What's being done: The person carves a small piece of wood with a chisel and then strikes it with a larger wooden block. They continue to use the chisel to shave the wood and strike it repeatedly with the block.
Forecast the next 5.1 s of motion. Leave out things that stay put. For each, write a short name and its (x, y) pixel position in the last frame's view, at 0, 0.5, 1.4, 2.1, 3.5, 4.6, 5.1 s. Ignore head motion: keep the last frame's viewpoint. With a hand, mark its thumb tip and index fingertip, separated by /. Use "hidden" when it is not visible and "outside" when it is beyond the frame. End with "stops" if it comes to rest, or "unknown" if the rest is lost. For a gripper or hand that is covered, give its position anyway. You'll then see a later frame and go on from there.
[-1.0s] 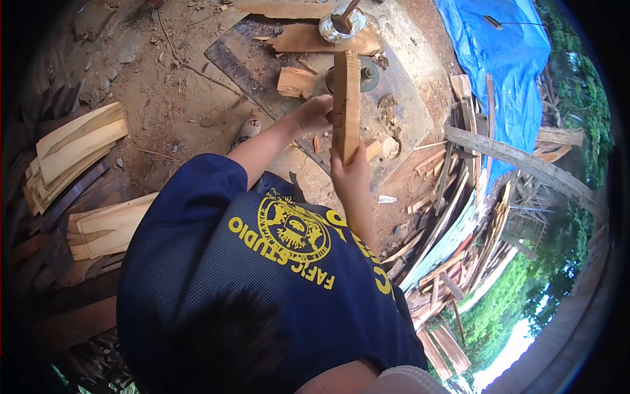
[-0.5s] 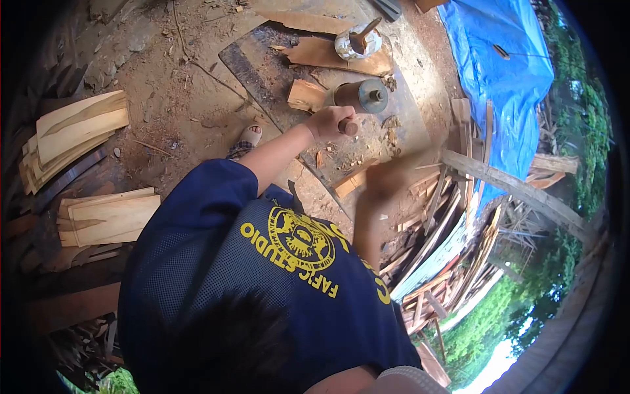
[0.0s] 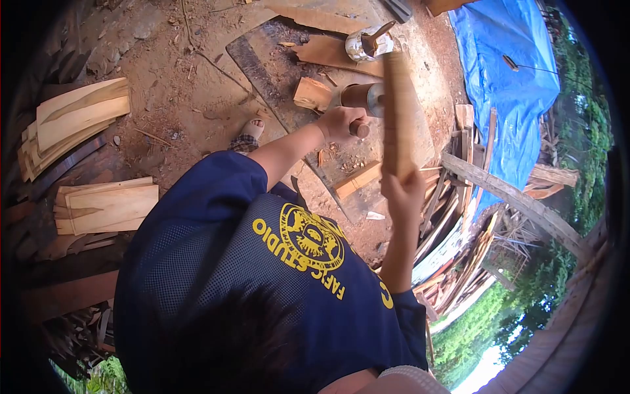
long rectangular wooden block: (398, 118) (373, 126) (346, 172) (359, 179) stops
chisel with brown wooden handle: (357, 128) (354, 123) (307, 81) (341, 139) (376, 154) (399, 150) (374, 138)
small chunk of wood: (313, 95) (313, 95) (313, 95) (315, 98) (299, 86) hidden hidden
left hand: (362, 132)/(359, 123) (359, 128)/(362, 120) (317, 61)/(314, 66) (318, 110)/(340, 86) (326, 73)/(325, 86) (336, 89)/(331, 81) (335, 89)/(329, 78)
right hand: (385, 172)/(396, 158) (360, 165)/(387, 147) (333, 188)/(349, 191) (325, 159)/(322, 162) (385, 180)/(371, 176) (393, 144)/(403, 142) (371, 137)/(378, 131)

